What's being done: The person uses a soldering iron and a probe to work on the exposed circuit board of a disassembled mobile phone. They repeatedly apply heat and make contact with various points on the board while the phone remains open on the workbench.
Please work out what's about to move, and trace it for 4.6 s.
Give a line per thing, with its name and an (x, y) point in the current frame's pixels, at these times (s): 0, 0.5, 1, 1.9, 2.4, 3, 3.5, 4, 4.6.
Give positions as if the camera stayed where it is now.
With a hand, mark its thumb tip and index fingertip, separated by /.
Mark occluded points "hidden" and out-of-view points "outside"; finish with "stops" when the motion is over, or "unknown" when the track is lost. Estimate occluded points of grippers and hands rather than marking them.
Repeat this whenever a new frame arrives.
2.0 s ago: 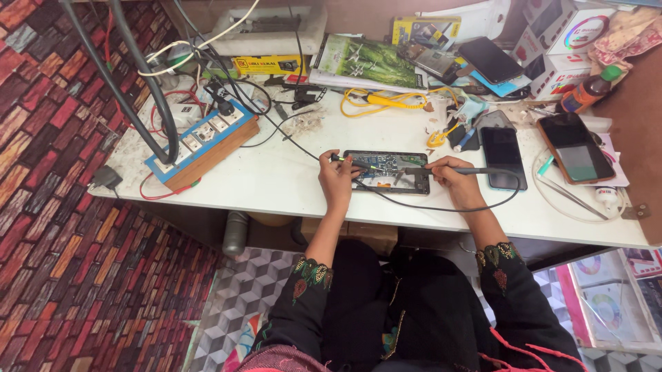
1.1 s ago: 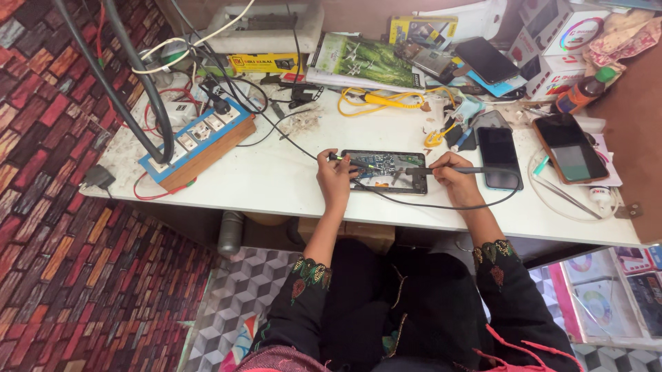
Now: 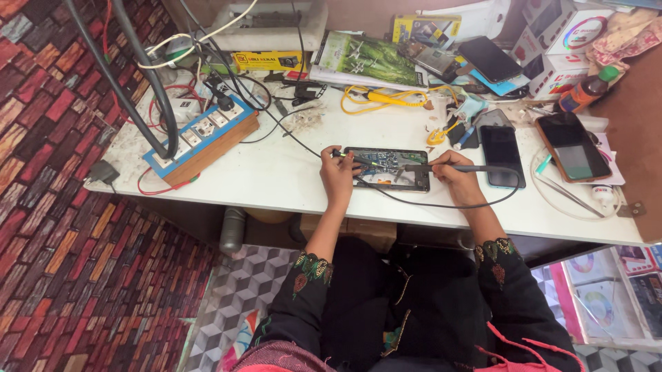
left hand: (351, 152)/(341, 149) (350, 153)/(341, 148) (349, 151)/(338, 151) (363, 155)/(356, 157) (361, 154)/(355, 158) (359, 152)/(360, 154) stops
right hand: (437, 169)/(435, 167) (436, 168)/(434, 166) (441, 159)/(437, 156) (432, 161)/(427, 152) (432, 160)/(426, 152) (440, 155)/(432, 151) (434, 159)/(426, 154) stops

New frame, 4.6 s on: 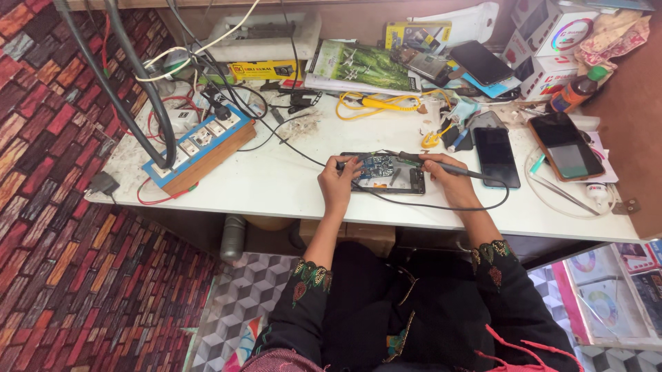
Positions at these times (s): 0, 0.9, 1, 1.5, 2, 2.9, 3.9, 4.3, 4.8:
left hand: (354, 159)/(354, 162) (356, 160)/(356, 162) (356, 160)/(356, 162) (357, 160)/(356, 162) (356, 160)/(356, 162) (339, 156)/(333, 152) (348, 156)/(341, 145) stops
right hand: (426, 164)/(420, 158) (426, 164)/(420, 158) (426, 163)/(420, 157) (426, 164)/(420, 158) (425, 165)/(419, 159) (438, 156)/(432, 157) (428, 167)/(424, 166) stops

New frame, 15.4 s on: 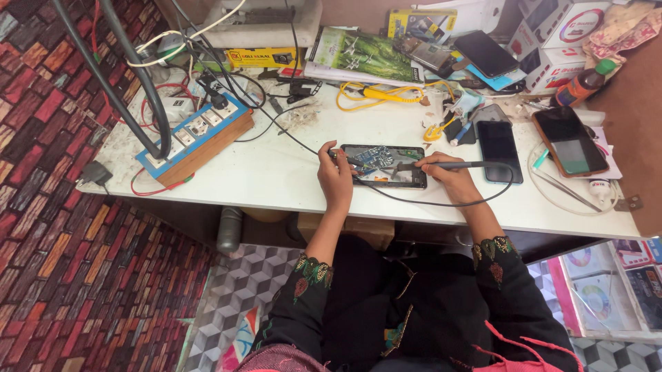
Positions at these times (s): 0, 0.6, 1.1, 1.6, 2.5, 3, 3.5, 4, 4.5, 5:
grey soldering iron: (431, 165) (434, 165) (433, 166) (433, 166) (433, 166) (437, 165) (440, 158) stops
left hand: (340, 152)/(337, 142) (342, 152)/(338, 143) (342, 152)/(339, 142) (343, 152)/(339, 143) (342, 153)/(339, 143) (342, 153)/(338, 144) (336, 153)/(331, 144) (331, 152)/(326, 144) (330, 157)/(324, 151) (332, 157)/(329, 152)
right hand: (423, 170)/(416, 167) (427, 169)/(421, 165) (425, 170)/(419, 167) (426, 171)/(419, 168) (427, 169)/(421, 166) (432, 167)/(425, 165) (436, 157)/(430, 154) stops

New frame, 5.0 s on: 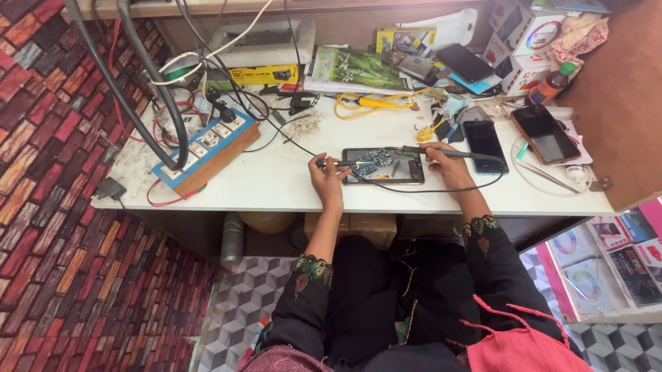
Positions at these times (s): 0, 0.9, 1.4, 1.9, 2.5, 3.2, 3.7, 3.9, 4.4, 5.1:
grey soldering iron: (433, 152) (444, 154) (448, 153) (445, 159) (441, 151) (442, 156) (434, 149) stops
black probe with metal tip: (342, 163) (344, 163) (344, 163) (343, 165) (341, 160) (338, 164) (333, 165) (335, 164) (348, 144) (350, 148)
left hand: (330, 157)/(326, 153) (332, 157)/(328, 153) (331, 157)/(327, 154) (331, 158)/(326, 155) (328, 154)/(324, 151) (326, 156)/(321, 152) (322, 158)/(316, 155) (326, 159)/(319, 156) (343, 143)/(338, 143) (355, 148)/(349, 146)
right hand: (428, 150)/(422, 149) (441, 149)/(435, 147) (444, 148)/(438, 146) (440, 154)/(435, 152) (438, 147)/(432, 144) (435, 153)/(429, 149) (434, 144)/(428, 145) (430, 149)/(423, 146) stops

